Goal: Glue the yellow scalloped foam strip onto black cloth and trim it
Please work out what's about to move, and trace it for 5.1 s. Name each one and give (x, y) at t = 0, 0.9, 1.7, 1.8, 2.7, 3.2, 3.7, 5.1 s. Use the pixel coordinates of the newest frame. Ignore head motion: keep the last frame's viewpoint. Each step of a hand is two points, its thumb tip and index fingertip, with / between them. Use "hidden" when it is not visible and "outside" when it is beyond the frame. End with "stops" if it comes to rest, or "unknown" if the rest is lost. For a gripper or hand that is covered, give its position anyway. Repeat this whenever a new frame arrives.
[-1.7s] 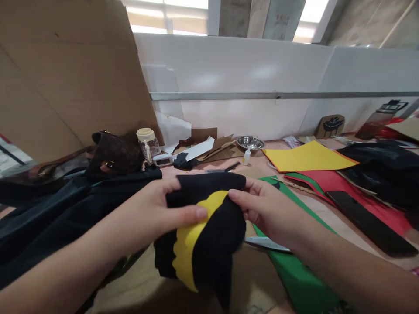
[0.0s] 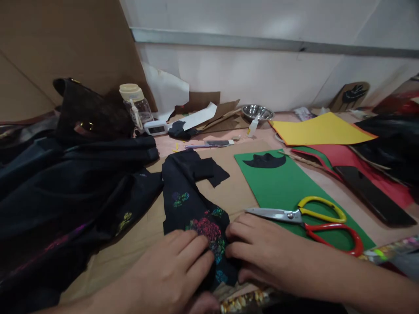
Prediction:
black cloth piece with colorful floral print: (196, 209) (188, 190) (188, 198) (190, 191) (188, 197) stops
small white glue bottle: (253, 126) (253, 126) hidden hidden (226, 186) (199, 213) (201, 215) (194, 219)
left hand: (215, 289)/(209, 260) (200, 222)/(206, 225) (196, 217)/(200, 217) (194, 218)/(199, 218) (195, 221)/(199, 219) (195, 223)/(202, 221) (194, 224)/(201, 222) (195, 222)/(199, 224)
right hand: (238, 283)/(236, 267) (200, 215)/(196, 214) unknown

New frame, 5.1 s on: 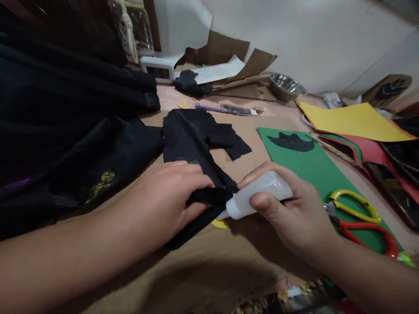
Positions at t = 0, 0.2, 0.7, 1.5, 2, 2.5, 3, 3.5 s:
small white glue bottle: (258, 194) (259, 196) (257, 200) (263, 210) (265, 211) (259, 213) (266, 205) (274, 208)
right hand: (243, 197)/(247, 200) (244, 197)/(250, 202) (239, 201)/(248, 205) (242, 232)/(241, 211) (236, 229)/(240, 210) (232, 243)/(235, 215) (235, 221)/(244, 209) (245, 218)/(254, 206)

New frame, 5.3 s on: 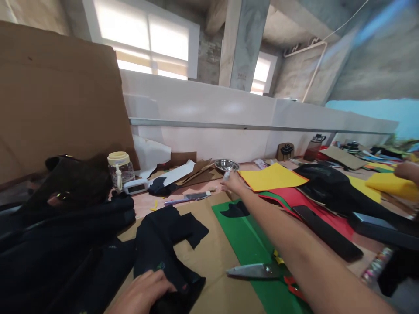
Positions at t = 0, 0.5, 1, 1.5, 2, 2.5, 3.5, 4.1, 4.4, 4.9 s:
black cloth piece with colorful floral print: hidden (166, 260) (162, 275) outside (173, 310) (173, 309) (173, 312) stops

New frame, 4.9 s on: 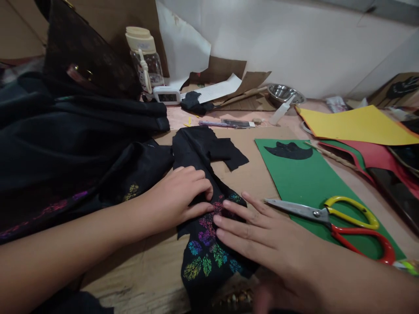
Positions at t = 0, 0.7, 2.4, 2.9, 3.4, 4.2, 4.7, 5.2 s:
black cloth piece with colorful floral print: (210, 211) (209, 212) (210, 195) (212, 194) (209, 195) (208, 195) (207, 182) (212, 186)
left hand: (214, 207)/(206, 201) (214, 206)/(206, 202) (211, 220)/(203, 183) (212, 234)/(222, 187) (199, 169)/(195, 144) (202, 173)/(197, 145) (206, 208)/(215, 185) (206, 200)/(209, 194)

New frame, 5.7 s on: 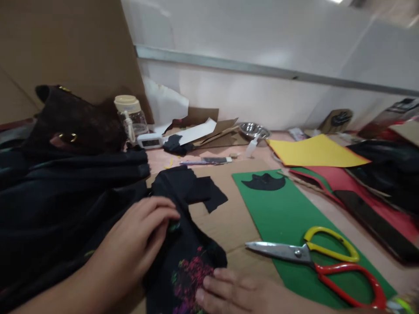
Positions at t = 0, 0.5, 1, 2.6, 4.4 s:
black cloth piece with colorful floral print: (187, 237) (190, 224) (187, 232) (188, 242) (190, 230)
left hand: (167, 224)/(178, 217) (173, 225)/(172, 192) (180, 230)/(180, 193) (183, 234)/(182, 197) (182, 232)/(183, 197)

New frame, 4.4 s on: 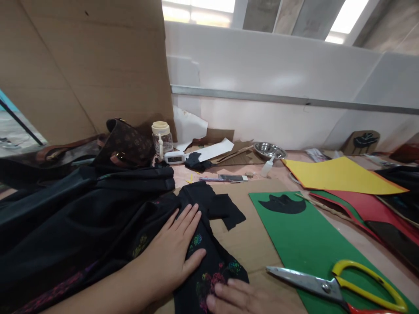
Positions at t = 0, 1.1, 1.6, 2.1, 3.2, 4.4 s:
black cloth piece with colorful floral print: (209, 247) (207, 276) (207, 215) (233, 159) (217, 279) (212, 273)
yellow scalloped foam strip: hidden hidden (214, 235) (224, 155) (195, 279) (200, 276)
left hand: (202, 248)/(203, 213) (207, 255)/(210, 224) (210, 242)/(210, 226) (243, 107)/(228, 121) outside/(149, 313) (230, 249)/(231, 235)
right hand: outside/(209, 309) outside (223, 207)/(221, 209) (245, 201)/(217, 180) (255, 258)/(246, 247) (283, 274)/(274, 256)

